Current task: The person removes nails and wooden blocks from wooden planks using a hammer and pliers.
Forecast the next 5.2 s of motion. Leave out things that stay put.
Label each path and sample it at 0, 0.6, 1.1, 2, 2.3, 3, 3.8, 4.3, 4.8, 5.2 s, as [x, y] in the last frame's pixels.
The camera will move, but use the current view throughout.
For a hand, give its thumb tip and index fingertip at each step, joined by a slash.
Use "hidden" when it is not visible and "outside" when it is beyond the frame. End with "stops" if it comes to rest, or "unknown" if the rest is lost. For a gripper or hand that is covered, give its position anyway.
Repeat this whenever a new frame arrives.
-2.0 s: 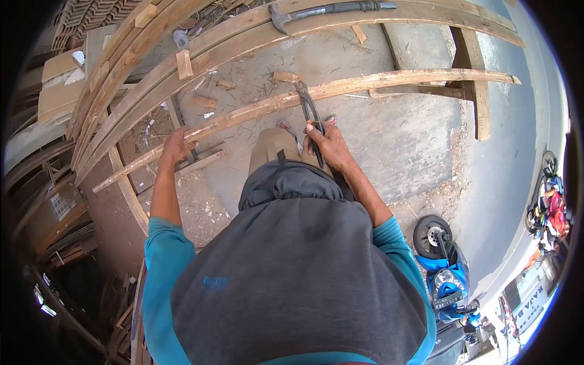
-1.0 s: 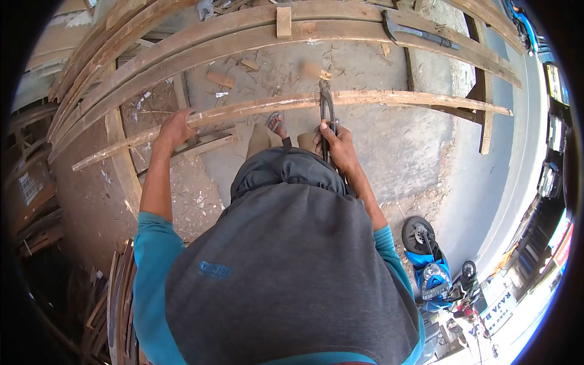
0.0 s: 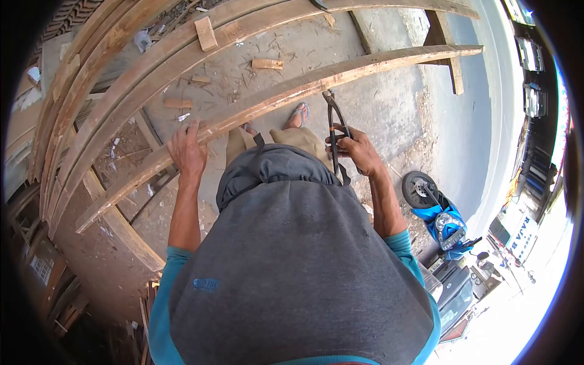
long narrow wooden plank: [287, 92] [285, 94] [269, 93] [271, 102] [261, 104] [234, 104] [232, 117] [225, 109] [230, 108] [226, 119]
black metal pincer pliers: [336, 125] [339, 123] [309, 129] [293, 145] [276, 149] [255, 154] [262, 156] [210, 156] [238, 164] [263, 149]
left hand: [202, 143]/[197, 120] [202, 146]/[197, 120] [197, 137]/[194, 119] [200, 144]/[198, 122] [200, 145]/[197, 122] [174, 155]/[171, 131] [175, 161]/[171, 135] [173, 158]/[170, 130] [137, 184]/[132, 166] [166, 166]/[161, 145]
right hand: [343, 141]/[333, 128] [341, 129]/[329, 131] [311, 143]/[304, 137] [296, 149]/[287, 151] [272, 156]/[267, 157] [257, 163]/[251, 154] [265, 159]/[260, 152] [208, 169]/[211, 165] [242, 179]/[237, 167] [260, 161]/[262, 142]

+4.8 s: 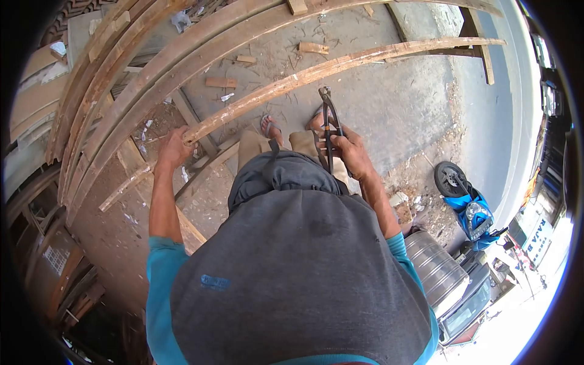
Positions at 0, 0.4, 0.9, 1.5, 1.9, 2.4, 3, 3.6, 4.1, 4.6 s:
long narrow wooden plank: [310, 74] [312, 82] [316, 82] [309, 87] [302, 90] [300, 92] [300, 87] [298, 91] stops
black metal pincer pliers: [329, 124] [355, 111] [337, 127] [309, 141] [307, 143] [305, 144] [291, 140] [309, 141] [313, 139] [291, 141]
left hand: [196, 150]/[189, 130] [237, 128]/[233, 105] [238, 129]/[235, 106] [239, 130]/[236, 108] [238, 129]/[235, 108] [233, 126]/[236, 111] [235, 128]/[234, 110] [237, 130]/[236, 114] [239, 131]/[236, 113] [237, 129]/[236, 110]
right hand: [337, 138]/[326, 128] [356, 120]/[350, 106] [343, 139]/[334, 122] [318, 154]/[311, 147] [315, 154]/[305, 149] [312, 147]/[300, 141] [285, 147]/[283, 151] [313, 147]/[305, 142] [320, 141]/[308, 134] [283, 143]/[278, 148]

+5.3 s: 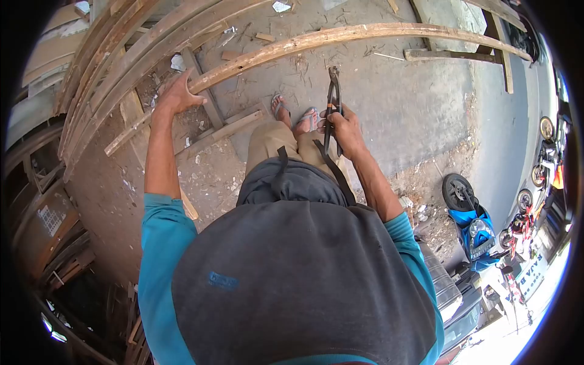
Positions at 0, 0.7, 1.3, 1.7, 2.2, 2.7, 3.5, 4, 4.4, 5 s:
long narrow wooden plank: [324, 37] [311, 50] [310, 51] [299, 55] [269, 51] [294, 49] [281, 60] [277, 55] [279, 55] [261, 64]
black metal pincer pliers: [333, 107] [299, 107] [304, 103] [280, 105] [261, 136] [254, 138] [259, 120] [239, 116] [244, 111] [230, 106]
left hand: [197, 95]/[190, 63] [192, 102]/[190, 83] [193, 104]/[190, 85] [194, 103]/[190, 86] [182, 106]/[170, 70] [165, 116]/[163, 99] [167, 124]/[158, 105] [162, 118]/[161, 100] stops
right hand: [331, 117]/[324, 107] [306, 116]/[298, 97] [310, 106]/[298, 100] [268, 106]/[263, 108] [261, 140]/[256, 135] [253, 142]/[249, 139] [259, 130]/[260, 110] [231, 122]/[232, 125] [237, 124]/[238, 122] [225, 120]/[229, 112]

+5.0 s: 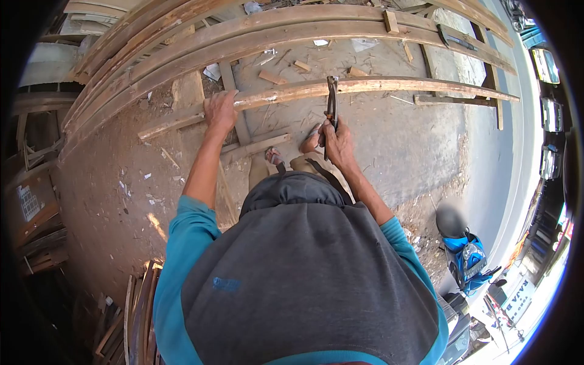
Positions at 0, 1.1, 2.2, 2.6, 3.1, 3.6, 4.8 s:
long narrow wooden plank: [351, 86] [327, 82] [286, 91] [266, 93] [237, 98] [234, 96] [206, 98]
black metal pincer pliers: [331, 112] [326, 179] [222, 202] [208, 196] [161, 182] [158, 162] [166, 159]
left hand: [232, 109]/[235, 92] [225, 108]/[220, 86] [160, 129]/[156, 113] [163, 131]/[158, 119] [157, 132]/[162, 115] [158, 135]/[162, 114] [157, 139]/[160, 118]
right hand: [327, 123]/[324, 117] [327, 183]/[321, 179] [222, 218]/[222, 208] [205, 206]/[206, 201] [158, 195]/[161, 187] [154, 174]/[160, 171] [159, 165]/[169, 172]

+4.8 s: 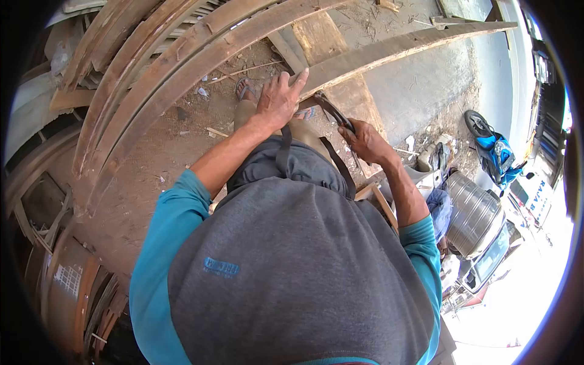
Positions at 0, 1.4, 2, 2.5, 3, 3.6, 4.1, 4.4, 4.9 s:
long narrow wooden plank: [401, 46] [409, 41] [413, 43] [385, 63] [397, 57] [407, 46] [408, 44] [410, 42] [416, 43]
black metal pincer pliers: [341, 119] [348, 116] [355, 109] [361, 119] [367, 104] [397, 107] [354, 113] [354, 110] [385, 82]
left hand: [295, 100]/[305, 70] [298, 103]/[309, 68] [294, 102]/[310, 70] [300, 112]/[320, 84] [301, 111]/[319, 82] [307, 100]/[320, 65] [307, 101]/[323, 66] [308, 99]/[321, 64] [307, 96]/[323, 61]
right hand: [341, 128]/[346, 132] [358, 134]/[353, 119] [359, 122]/[363, 124] [365, 135]/[371, 137] [379, 113]/[381, 110] [402, 125]/[394, 109] [363, 132]/[360, 113] [362, 126]/[362, 122] [394, 86]/[396, 84]

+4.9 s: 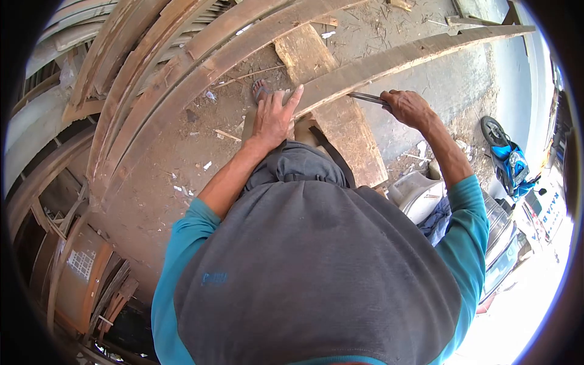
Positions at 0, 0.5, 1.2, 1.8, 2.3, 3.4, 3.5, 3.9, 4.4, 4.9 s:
long narrow wooden plank: [409, 56] [397, 61] [399, 61] [385, 61] [379, 56] [379, 55] [374, 52] [374, 56] stops
black metal pincer pliers: [376, 99] [378, 123] [388, 120] [382, 113] [358, 116] [343, 106] [334, 100] [376, 119] [365, 119] [371, 117]
left hand: [290, 117]/[301, 83] [292, 121]/[302, 85] [291, 120]/[304, 88] [282, 120]/[294, 83] [243, 134]/[250, 101] [241, 136]/[248, 98] [239, 133]/[248, 95] [224, 147]/[233, 111] stops
right hand: [385, 103]/[388, 101] [382, 139]/[374, 125] [391, 122]/[378, 128] [378, 125]/[375, 110] [365, 133]/[355, 116] [336, 116]/[331, 121] [323, 109]/[321, 112] [377, 130]/[370, 119] [374, 128]/[362, 120] [381, 124]/[368, 116]

